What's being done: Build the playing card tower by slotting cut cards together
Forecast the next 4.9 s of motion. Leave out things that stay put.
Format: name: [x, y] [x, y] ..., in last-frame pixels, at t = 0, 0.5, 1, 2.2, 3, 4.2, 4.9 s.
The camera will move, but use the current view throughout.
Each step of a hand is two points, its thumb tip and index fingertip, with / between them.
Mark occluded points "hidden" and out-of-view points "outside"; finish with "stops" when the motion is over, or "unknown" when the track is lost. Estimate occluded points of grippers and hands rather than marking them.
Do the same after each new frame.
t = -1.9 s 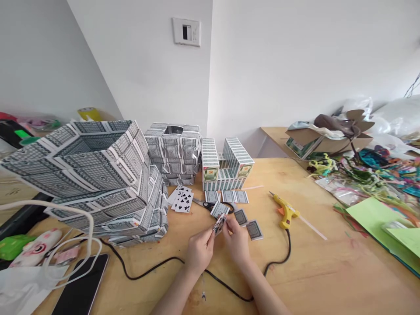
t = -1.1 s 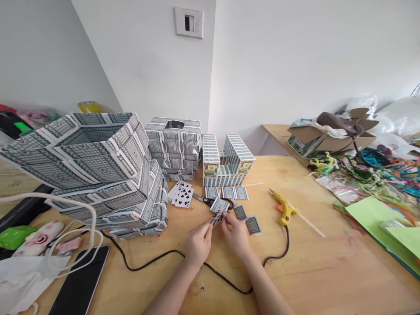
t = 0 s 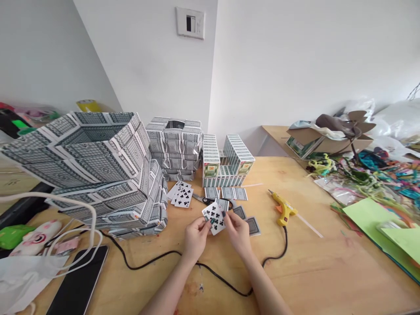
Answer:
pair of playing cards folded together: [214, 218] [217, 221] [213, 224] [204, 231] [207, 222] [211, 229] [209, 232]
left hand: [213, 222]/[215, 221] [215, 224]/[217, 221] [209, 224]/[210, 233] [211, 220]/[213, 219] [204, 217]/[205, 212] [204, 220]/[208, 217] [203, 222]/[206, 221]
right hand: [225, 216]/[220, 214] [223, 214]/[213, 218] [219, 218]/[217, 229] [209, 230]/[210, 239] [213, 222]/[213, 233] [218, 219]/[217, 221] [217, 221]/[217, 225]

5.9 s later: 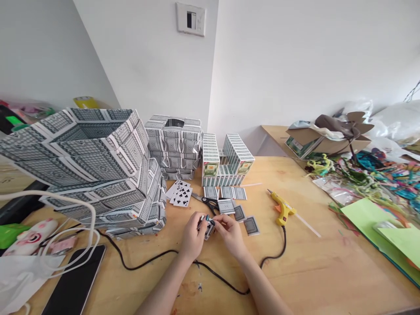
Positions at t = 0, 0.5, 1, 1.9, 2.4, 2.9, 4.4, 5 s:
pair of playing cards folded together: [207, 227] [207, 235] [209, 243] [209, 217] [206, 225] [207, 225] [210, 226] [210, 230]
left hand: [206, 220]/[208, 221] [205, 219]/[200, 230] [211, 223]/[204, 234] [203, 218]/[206, 213] [201, 219]/[200, 223] [202, 219]/[204, 219] unknown
right hand: [214, 222]/[213, 223] [212, 226]/[212, 228] [212, 230]/[215, 234] [213, 224]/[211, 223] [213, 220]/[211, 222] [213, 221]/[209, 219] [215, 220]/[214, 220] [216, 223]/[215, 223]

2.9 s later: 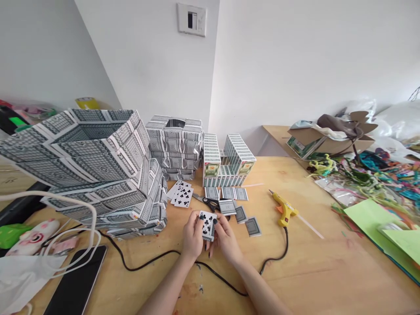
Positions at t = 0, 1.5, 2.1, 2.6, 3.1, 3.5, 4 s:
pair of playing cards folded together: [208, 226] [211, 227] [212, 231] [213, 232] [215, 232] [213, 236] [212, 238]
right hand: [214, 222]/[210, 220] [216, 221]/[215, 220] [217, 224]/[216, 224] [219, 221]/[222, 229] [219, 222]/[222, 229] [215, 225]/[217, 230] [215, 228]/[216, 231]

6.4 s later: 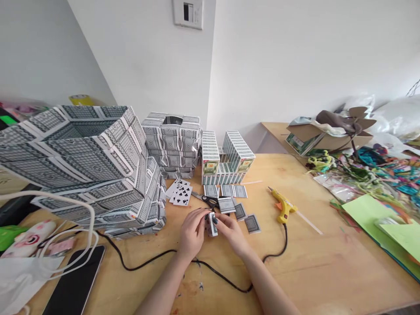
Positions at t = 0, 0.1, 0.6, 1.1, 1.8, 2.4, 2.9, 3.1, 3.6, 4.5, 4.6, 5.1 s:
pair of playing cards folded together: [211, 223] [213, 220] [221, 214] [217, 217] [216, 220] [216, 222] [216, 223] [220, 217] [219, 217] [213, 216] stops
left hand: [202, 220]/[210, 212] [199, 217]/[205, 209] [199, 216]/[198, 208] [212, 226]/[213, 226] [212, 230]/[215, 231] [213, 233]/[214, 233] [214, 237]/[217, 238] [212, 232]/[213, 233] [214, 226]/[214, 208] [207, 225]/[211, 207] stops
right hand: [215, 221]/[208, 215] [219, 217]/[211, 213] [231, 212]/[221, 205] [222, 214]/[218, 209] [219, 217]/[217, 208] [218, 220]/[217, 213] [219, 223]/[219, 211] [217, 225]/[222, 206] [217, 225]/[220, 204] [223, 215]/[218, 214] [223, 216]/[218, 214] [220, 218]/[219, 218]

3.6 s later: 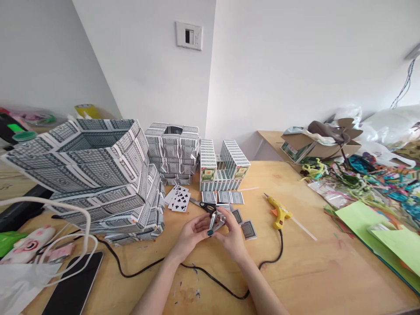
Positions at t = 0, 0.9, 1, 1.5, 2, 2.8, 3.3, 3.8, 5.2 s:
pair of playing cards folded together: [216, 222] [211, 221] [211, 221] [211, 222] [212, 224] [209, 221] [210, 227] [208, 228] hidden
open playing-card tray: [82, 157] [82, 157] [82, 157] [82, 157] [82, 157] [82, 157] [82, 157] [82, 157] [212, 219]
left hand: [211, 231]/[211, 214] [205, 230]/[208, 212] [205, 230]/[208, 212] [204, 231]/[209, 213] [205, 232]/[211, 215] [203, 229]/[207, 212] [205, 224]/[206, 220] [202, 218]/[204, 230] [175, 258]/[177, 260]
right hand: [214, 231]/[217, 210] [220, 221]/[215, 219] [220, 221]/[215, 220] [217, 224]/[216, 223] [216, 223]/[218, 226] [215, 228]/[209, 221] [213, 225]/[213, 224] [212, 221]/[208, 225] [246, 214]/[232, 208]

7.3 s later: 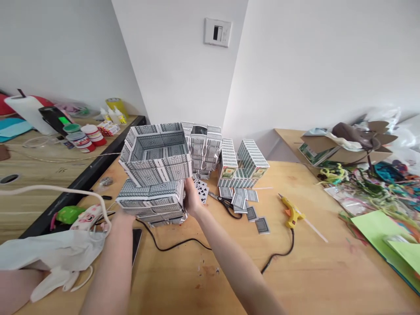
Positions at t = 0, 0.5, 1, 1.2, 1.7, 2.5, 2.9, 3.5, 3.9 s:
playing-card tissue box: [203, 141] [203, 141] [198, 140] [198, 139] [207, 113] [199, 138] [199, 138] [198, 136] [198, 133]

